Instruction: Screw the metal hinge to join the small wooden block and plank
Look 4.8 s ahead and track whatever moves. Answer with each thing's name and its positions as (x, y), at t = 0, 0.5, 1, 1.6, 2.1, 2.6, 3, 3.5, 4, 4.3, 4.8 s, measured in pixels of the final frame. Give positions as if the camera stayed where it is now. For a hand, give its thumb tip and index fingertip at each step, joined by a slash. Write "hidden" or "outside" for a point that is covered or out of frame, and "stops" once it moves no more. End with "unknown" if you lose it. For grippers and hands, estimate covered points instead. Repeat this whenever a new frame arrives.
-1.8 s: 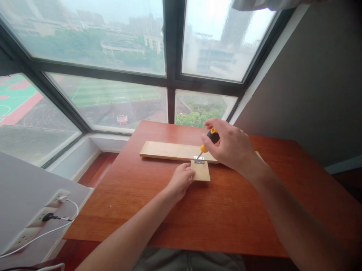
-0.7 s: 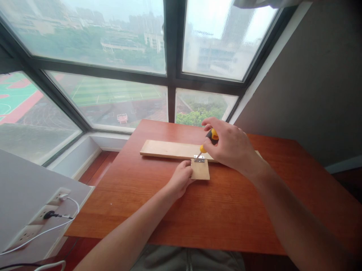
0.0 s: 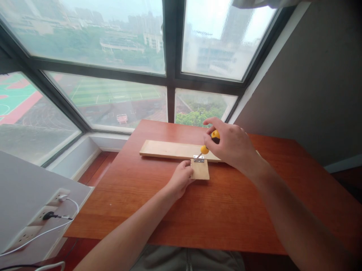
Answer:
yellow and black screwdriver: (207, 146) (206, 143) (208, 145) (209, 145) (213, 145) (215, 140) (223, 143) stops
right hand: (207, 135)/(204, 126) (211, 140)/(201, 126) (209, 137)/(207, 133) (207, 135)/(208, 130) (218, 143)/(210, 129) (222, 139)/(214, 124) (228, 140)/(221, 127) (220, 136)/(219, 131) stops

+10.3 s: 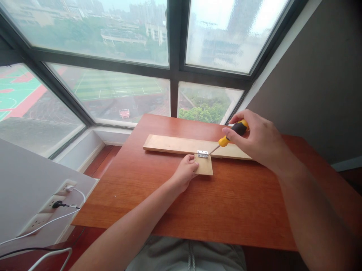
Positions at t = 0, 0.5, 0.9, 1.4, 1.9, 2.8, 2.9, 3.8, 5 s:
right hand: (227, 130)/(232, 125) (230, 131)/(230, 113) (234, 145)/(223, 129) (235, 142)/(226, 128) (234, 131)/(232, 127) (233, 127)/(237, 130) (235, 127)/(235, 129) (236, 126)/(233, 123) (238, 136)/(229, 125)

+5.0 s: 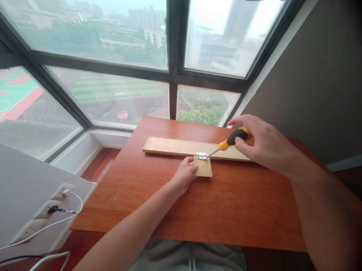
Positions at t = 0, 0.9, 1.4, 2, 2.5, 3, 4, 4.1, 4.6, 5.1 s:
right hand: (236, 138)/(228, 127) (234, 138)/(230, 122) (232, 137)/(232, 127) (234, 132)/(233, 129) (232, 129)/(233, 125) (234, 131)/(234, 124) (233, 129)/(235, 117) (237, 130)/(236, 120) (237, 130)/(235, 122) (237, 129)/(235, 117)

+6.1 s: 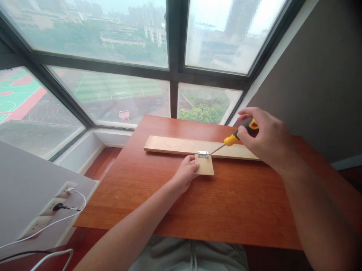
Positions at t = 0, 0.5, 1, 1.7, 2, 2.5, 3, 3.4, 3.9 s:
yellow and black screwdriver: (235, 138) (235, 137) (234, 137) (234, 136) (246, 128) (221, 149) (235, 165) (234, 159) (217, 153)
right hand: (241, 129)/(237, 114) (243, 129)/(238, 117) (239, 128)/(238, 117) (238, 129)/(237, 116) (255, 122)/(258, 104) (212, 146)/(214, 149) (210, 154)/(206, 155) (210, 154)/(207, 156) (212, 151)/(209, 153)

